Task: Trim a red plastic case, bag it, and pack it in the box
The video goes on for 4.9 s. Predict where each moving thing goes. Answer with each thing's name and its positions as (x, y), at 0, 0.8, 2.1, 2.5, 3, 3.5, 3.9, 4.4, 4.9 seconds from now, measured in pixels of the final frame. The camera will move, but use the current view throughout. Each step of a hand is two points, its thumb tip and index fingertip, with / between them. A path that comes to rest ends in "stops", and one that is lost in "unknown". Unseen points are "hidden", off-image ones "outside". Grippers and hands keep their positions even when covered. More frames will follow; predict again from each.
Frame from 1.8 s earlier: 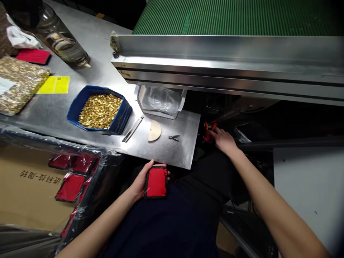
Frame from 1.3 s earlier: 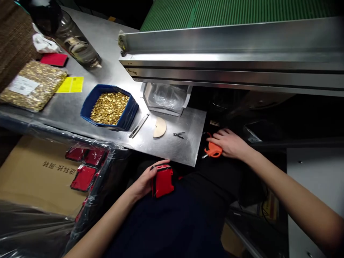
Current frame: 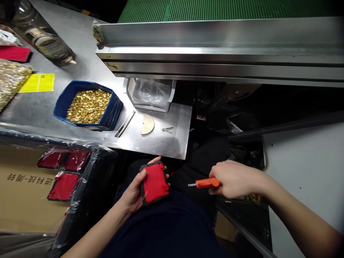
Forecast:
red and black plastic case: (155, 183) (157, 161) (178, 150) (195, 146) (198, 135) stops
orange air blow gun: (209, 183) (211, 149) (203, 120) stops
small clear plastic bag: hidden hidden hidden hidden (152, 91) (151, 90) (153, 92) (200, 138) (201, 144)
left hand: (151, 172)/(160, 159) (159, 175)/(161, 158) (165, 145)/(169, 146) (163, 133)/(160, 131) (159, 88)/(155, 89) (151, 86)/(149, 89) (153, 95)/(153, 100) (191, 146)/(193, 142) (192, 145)/(184, 149)
right hand: (217, 191)/(224, 191) (212, 149)/(205, 145) (185, 152)/(182, 160) (181, 153)/(180, 161) (188, 156)/(188, 161) (195, 154)/(189, 161) (188, 149)/(183, 155) (196, 140)/(191, 144) (198, 152)/(198, 159)

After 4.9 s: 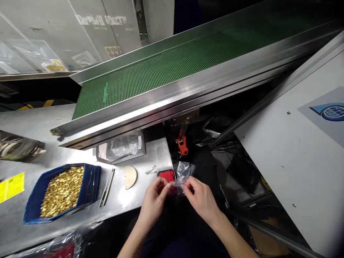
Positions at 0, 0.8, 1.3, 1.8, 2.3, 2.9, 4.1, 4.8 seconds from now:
red and black plastic case: (167, 178) (167, 178) (167, 178) (176, 179) (174, 210) (177, 197) (174, 195) (166, 200)
small clear plastic bag: (183, 176) (169, 197) (145, 206) (159, 194) (168, 195) (171, 192) (172, 194) (166, 196)
left hand: (173, 184)/(169, 190) (162, 195)/(161, 192) (136, 201)/(135, 211) (152, 191)/(149, 203) (166, 195)/(165, 198) (175, 207)/(180, 205) (156, 191)/(152, 203) (151, 200)/(146, 219)
right hand: (184, 185)/(187, 192) (181, 188)/(179, 187) (167, 195)/(167, 201) (182, 193)/(178, 190) (183, 219)/(181, 222) (184, 205)/(181, 206) (189, 197)/(185, 178) (189, 191)/(182, 191)

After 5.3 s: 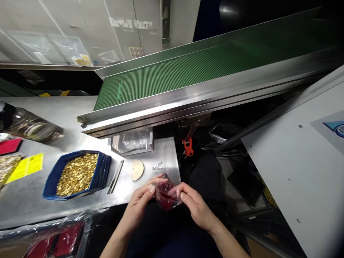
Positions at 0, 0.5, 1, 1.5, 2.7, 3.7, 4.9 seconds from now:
red and black plastic case: (166, 196) (169, 224) (175, 228) (170, 230) (169, 231) (176, 209) (184, 231)
small clear plastic bag: (166, 193) (170, 220) (175, 226) (168, 228) (169, 231) (176, 211) (184, 230)
left hand: (156, 186)/(162, 197) (174, 226)/(177, 198) (181, 221)/(182, 193) (171, 198)/(181, 206) (163, 210)/(172, 211) (179, 218)/(163, 190) (173, 217)/(178, 207)
right hand: (181, 192)/(179, 199) (177, 218)/(177, 204) (182, 213)/(177, 214) (183, 216)/(180, 218) (182, 237)/(181, 243) (180, 227)/(180, 231) (180, 212)/(173, 215)

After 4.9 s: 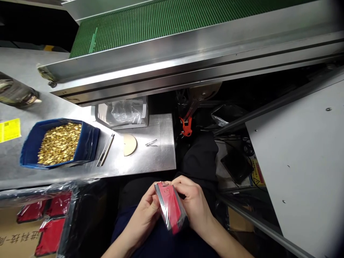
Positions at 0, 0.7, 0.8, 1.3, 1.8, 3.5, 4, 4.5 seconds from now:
red and black plastic case: (171, 208) (153, 232) (120, 239) outside outside outside outside outside
small clear plastic bag: (171, 208) (153, 232) (120, 239) outside outside outside outside outside
left hand: (161, 195)/(168, 185) (136, 220)/(144, 203) (94, 237)/(108, 212) outside outside/(50, 255) outside outside outside
right hand: (168, 191)/(161, 193) (169, 221)/(154, 199) (160, 214)/(151, 194) (153, 205)/(146, 189) (147, 218)/(138, 207) unknown

